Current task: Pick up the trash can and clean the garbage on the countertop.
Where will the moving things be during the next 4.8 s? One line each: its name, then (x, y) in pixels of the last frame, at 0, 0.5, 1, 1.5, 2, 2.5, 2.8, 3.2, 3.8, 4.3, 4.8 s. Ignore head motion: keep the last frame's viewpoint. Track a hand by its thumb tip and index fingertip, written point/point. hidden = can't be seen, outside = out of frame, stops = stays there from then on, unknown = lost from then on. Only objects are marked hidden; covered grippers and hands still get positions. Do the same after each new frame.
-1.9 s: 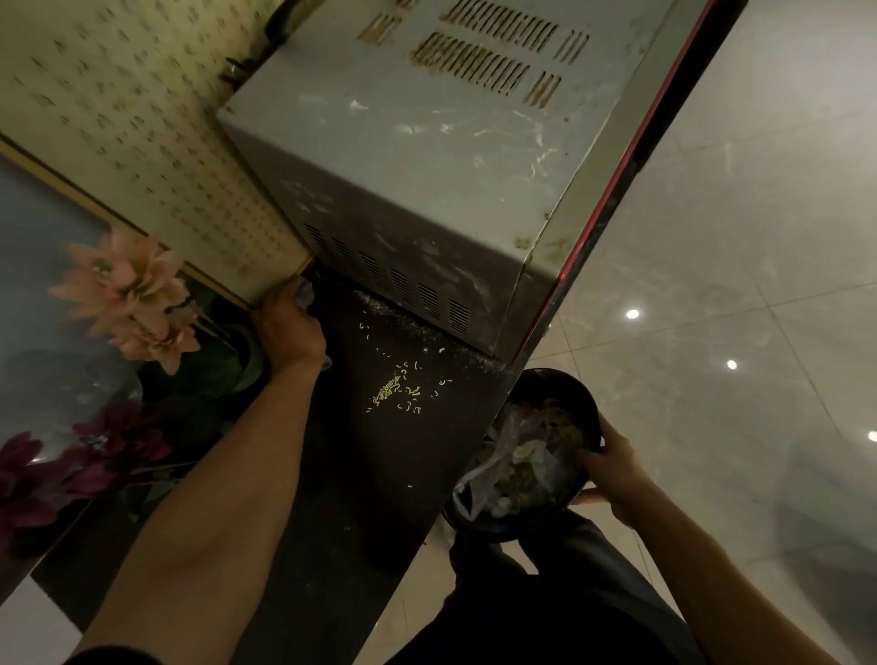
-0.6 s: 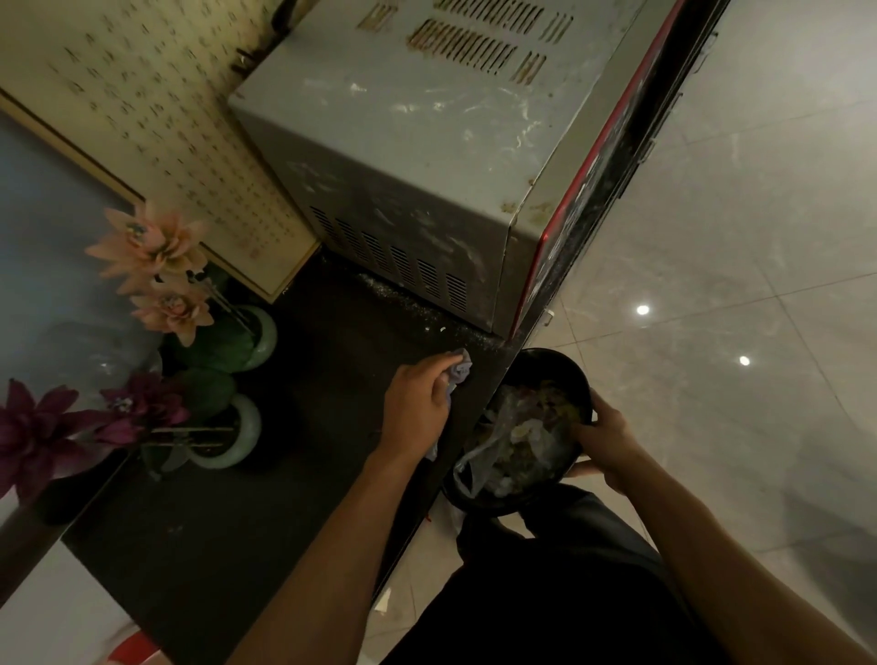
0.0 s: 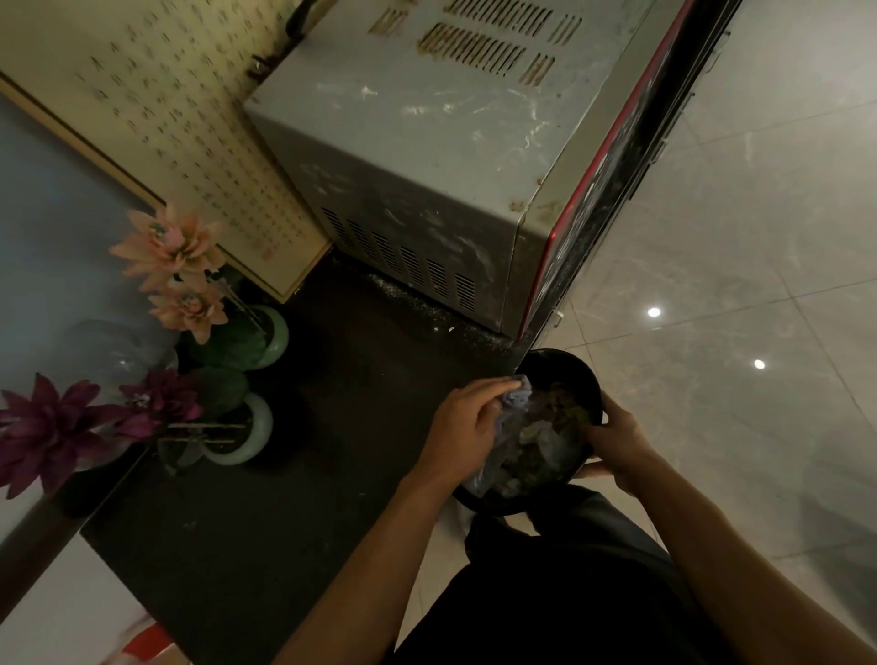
purple-gray cloth: (510, 403) (351, 371) (449, 396) (506, 389) (350, 313) (346, 287) (347, 288) (379, 305) (434, 333) (555, 410) (481, 340)
left hand: (490, 399)/(515, 380) (337, 357)/(345, 334) (436, 382)/(454, 364) (491, 370)/(508, 351) (333, 301)/(337, 288) (332, 270)/(326, 263) (339, 272)/(338, 270) (377, 287)/(375, 282) (430, 321)/(433, 321) (549, 403)/(550, 400) (473, 338)/(473, 341)

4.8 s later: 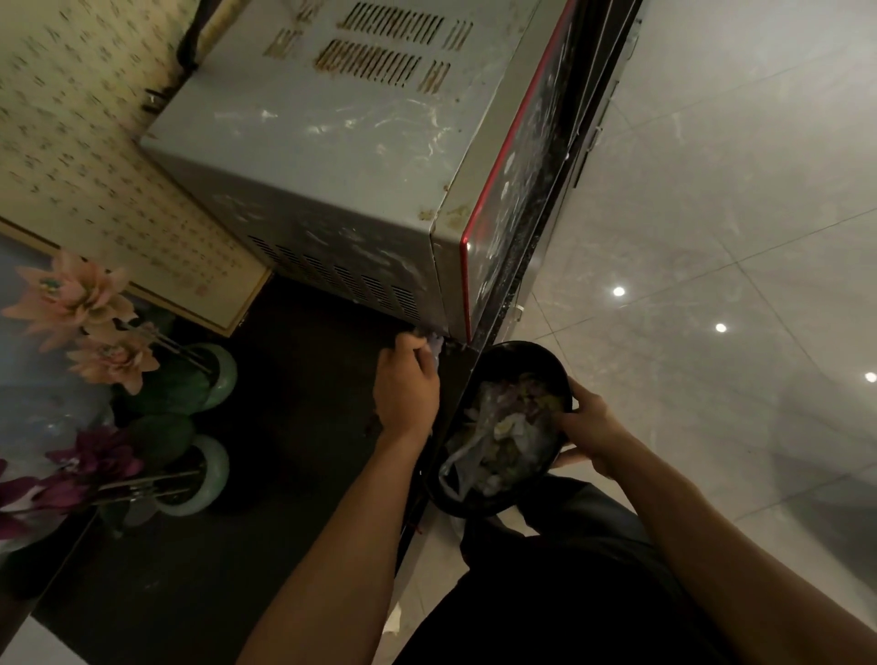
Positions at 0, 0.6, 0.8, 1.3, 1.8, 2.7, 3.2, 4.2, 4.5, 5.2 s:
black trash can: (502, 429) (514, 431) (507, 430) (526, 395) (575, 328) (585, 262) (627, 175) (628, 148) (636, 143) (660, 275)
purple-gray cloth: (432, 347) (510, 390) (450, 371) (441, 357) (481, 346) (523, 242) (556, 167) (570, 124) (585, 96) (649, 312)
left hand: (424, 347)/(424, 349) (499, 382)/(491, 390) (440, 378)/(441, 385) (450, 371)/(437, 360) (487, 349)/(482, 361) (535, 246)/(520, 248) (563, 169)/(556, 182) (576, 121)/(584, 137) (597, 97)/(584, 106) (650, 311)/(666, 323)
right hand: (549, 419)/(553, 377) (554, 418)/(557, 376) (555, 422)/(559, 378) (571, 392)/(576, 354) (603, 307)/(584, 280) (598, 249)/(581, 231) (618, 171)/(589, 169) (629, 145)/(598, 138) (627, 142)/(597, 138) (647, 265)/(616, 255)

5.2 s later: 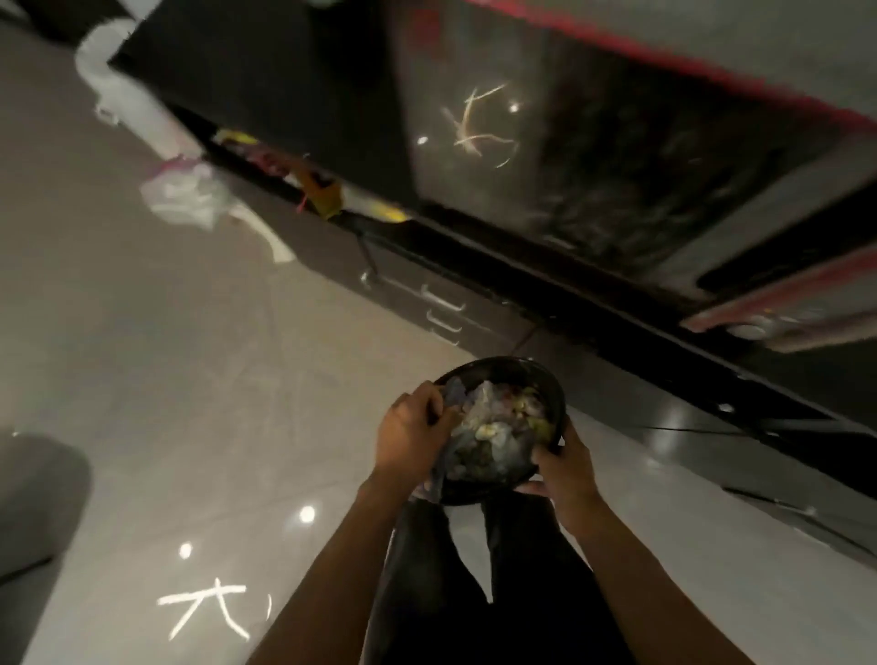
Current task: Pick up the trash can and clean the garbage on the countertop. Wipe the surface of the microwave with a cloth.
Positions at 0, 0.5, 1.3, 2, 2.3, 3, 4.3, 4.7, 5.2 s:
black trash can: (495, 429) (319, 399) (581, 266) stops
purple-gray cloth: (449, 406) (311, 414) (320, 403) (690, 175) outside outside outside outside outside
left hand: (453, 411)/(433, 418) (307, 398)/(298, 412) (312, 382)/(311, 390) (594, 80)/(613, 44) outside outside outside outside outside
right hand: (523, 438)/(543, 410) (367, 423)/(376, 400) (326, 375)/(317, 389) (765, 48)/(679, 83) unknown

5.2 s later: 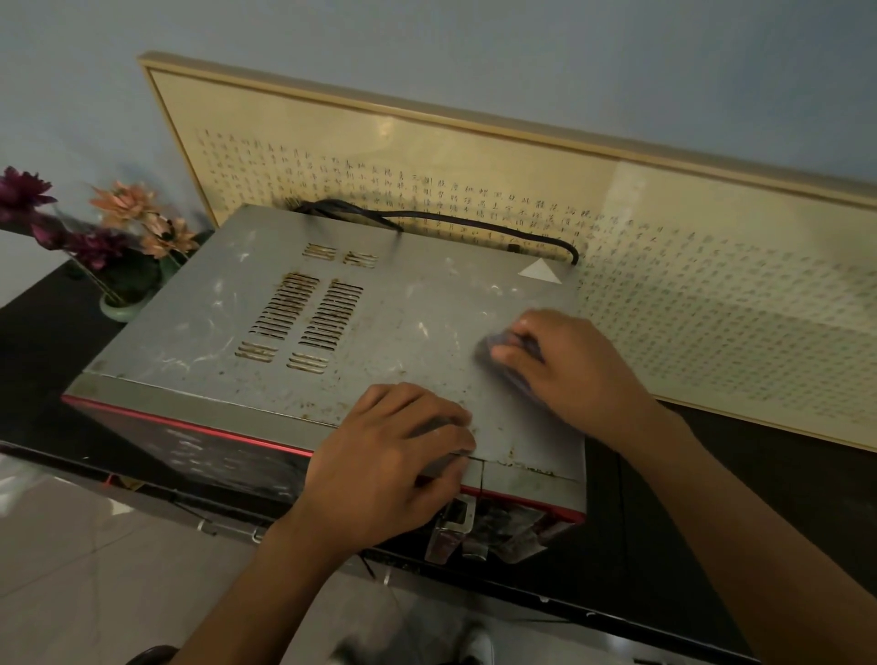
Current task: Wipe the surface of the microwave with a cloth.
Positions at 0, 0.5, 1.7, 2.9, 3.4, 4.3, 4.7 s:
purple-gray cloth: (507, 352) (504, 323) (474, 302) (458, 274) (492, 366) (449, 293) (353, 425)
left hand: (463, 461)/(468, 447) (464, 461)/(468, 448) (464, 458)/(468, 446) (464, 457)/(468, 444) (462, 455)/(468, 443) (455, 453)/(458, 435) (389, 459)/(351, 363)
right hand: (494, 348)/(507, 353) (486, 314)/(506, 327) (464, 293)/(476, 307) (447, 244)/(458, 264) (478, 365)/(483, 364) (443, 277)/(461, 295) (323, 441)/(319, 409)

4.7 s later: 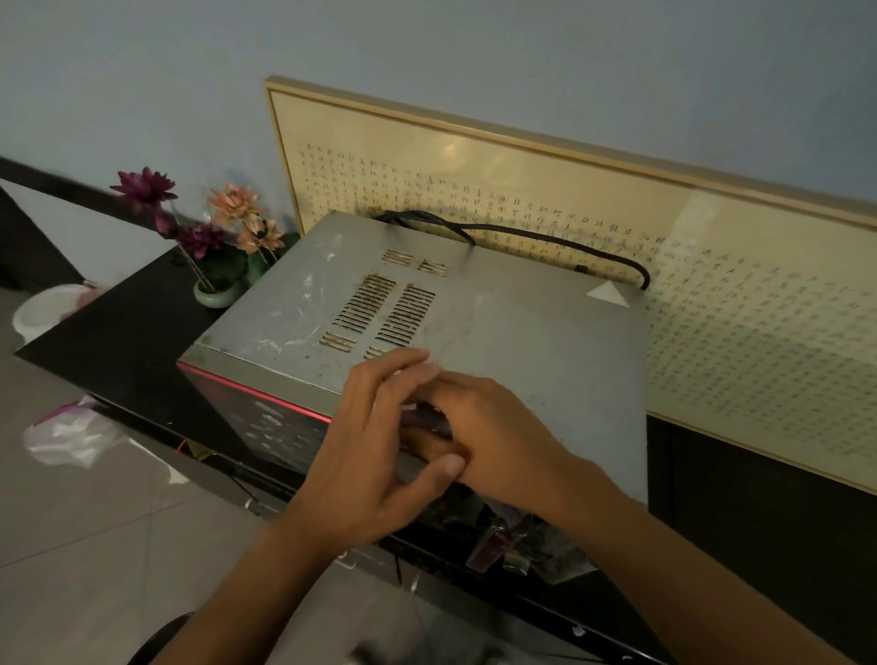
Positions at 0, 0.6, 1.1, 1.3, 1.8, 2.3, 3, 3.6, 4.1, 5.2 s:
purple-gray cloth: (425, 417) (524, 456) (404, 388) (418, 391) (441, 365) (462, 366) (459, 386) (478, 348) (487, 337) (505, 308)
left hand: (461, 450)/(433, 358) (498, 471)/(537, 423) (397, 403)/(396, 366) (421, 414)/(406, 379) (442, 372)/(439, 343) (466, 372)/(460, 348) (461, 388)/(463, 358) (475, 348)/(470, 327) (482, 338)/(481, 315) (498, 311)/(507, 295)
right hand: (399, 427)/(393, 399) (550, 355)/(535, 356) (543, 363)/(531, 370) (543, 364)/(531, 369) (540, 365)/(531, 369) (530, 373)/(531, 371) stops

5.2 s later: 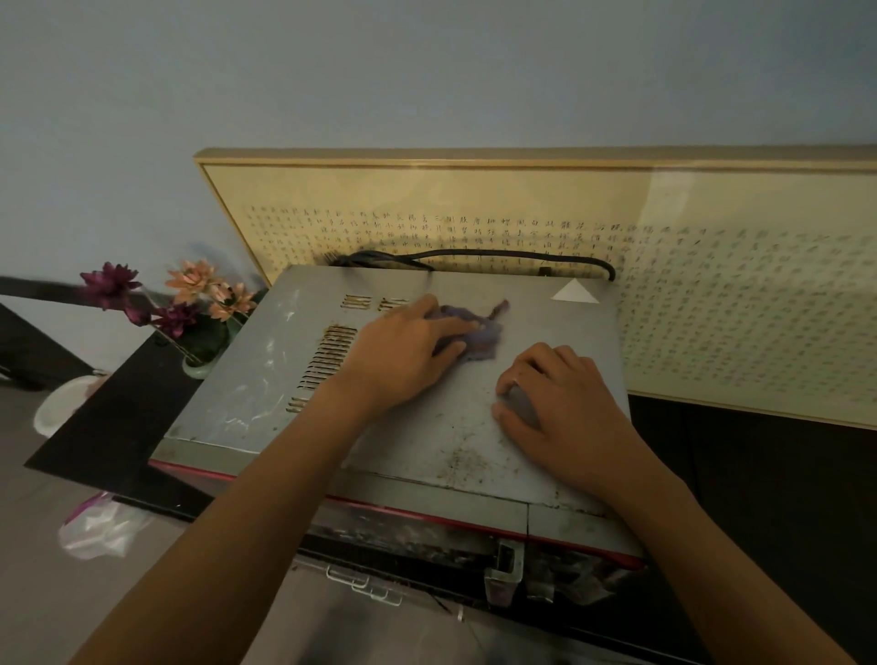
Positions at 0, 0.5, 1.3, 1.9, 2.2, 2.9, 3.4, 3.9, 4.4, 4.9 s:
purple-gray cloth: (469, 333) (464, 371) (316, 465) (305, 454) (241, 446) (254, 374) (267, 375) (251, 368) (270, 363) (283, 338)
left hand: (460, 339)/(468, 318) (456, 384)/(463, 358) (314, 490)/(312, 457) (301, 487)/(302, 456) (241, 475)/(251, 448) (252, 379)/(258, 361) (265, 386)/(271, 365) (251, 379)/(257, 358) (264, 376)/(270, 353) (280, 343)/(285, 324)
right hand: (499, 404)/(505, 395) (500, 404)/(505, 393) (390, 459)/(393, 427) (364, 456)/(384, 435) stops

